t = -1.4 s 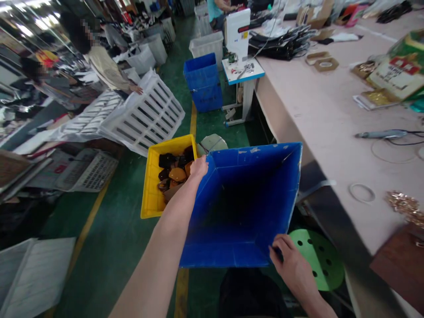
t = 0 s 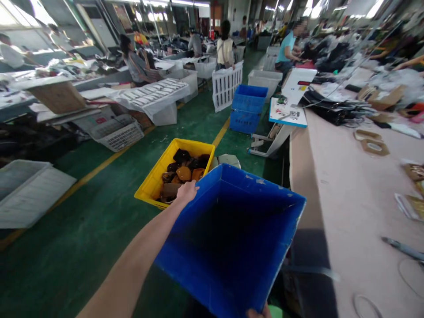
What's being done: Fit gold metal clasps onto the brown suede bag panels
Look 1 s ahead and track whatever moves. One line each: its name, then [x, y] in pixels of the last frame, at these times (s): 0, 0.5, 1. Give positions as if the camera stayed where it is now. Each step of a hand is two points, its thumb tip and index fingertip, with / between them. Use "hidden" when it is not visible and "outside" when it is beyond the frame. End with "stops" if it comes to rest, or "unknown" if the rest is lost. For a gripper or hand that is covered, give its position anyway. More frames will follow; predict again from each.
left hand: [199, 188]/[196, 188] [212, 184]/[209, 186] [211, 183]/[209, 183]

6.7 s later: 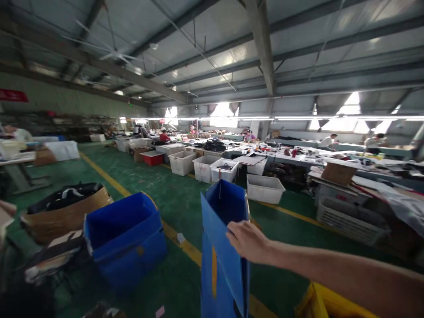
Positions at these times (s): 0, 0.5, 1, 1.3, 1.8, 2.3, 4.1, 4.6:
blue corrugated plastic box: [225, 247] [230, 281] [235, 284] [232, 282] [240, 267] [229, 251] [236, 265] [235, 281]
right hand: [229, 232]/[234, 240] outside outside/[263, 309] [237, 296]/[237, 284] [229, 299]/[224, 296] unknown

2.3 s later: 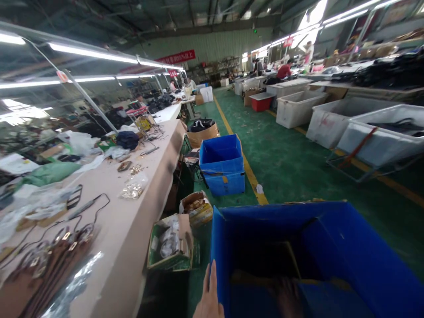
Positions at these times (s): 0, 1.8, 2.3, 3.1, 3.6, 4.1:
blue corrugated plastic box: [298, 265] [304, 283] [290, 289] [302, 291] [297, 296] [303, 313]
left hand: [213, 308]/[215, 261] outside/[268, 273] outside/[266, 276] [238, 308]/[233, 267] [292, 278]/[282, 271] outside

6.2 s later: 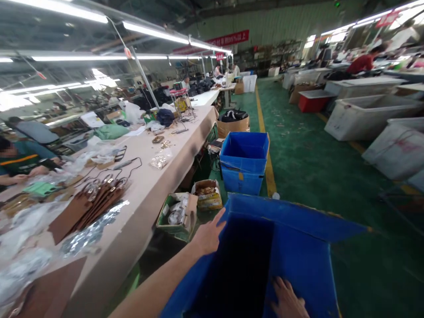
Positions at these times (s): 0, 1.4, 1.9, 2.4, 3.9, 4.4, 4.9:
blue corrugated plastic box: [258, 265] [260, 264] [274, 288] [286, 291] [286, 274] [295, 276] [285, 270]
left hand: [217, 237]/[227, 221] [211, 264]/[220, 236] [219, 266]/[226, 237] [232, 284]/[241, 248] outside outside [269, 283]/[265, 260]
right hand: [271, 300]/[268, 281] [275, 194]/[277, 188] unknown

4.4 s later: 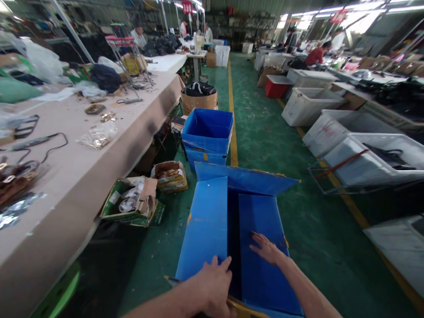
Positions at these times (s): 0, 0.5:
left hand: outside/[233, 279] [216, 252]/[216, 233]

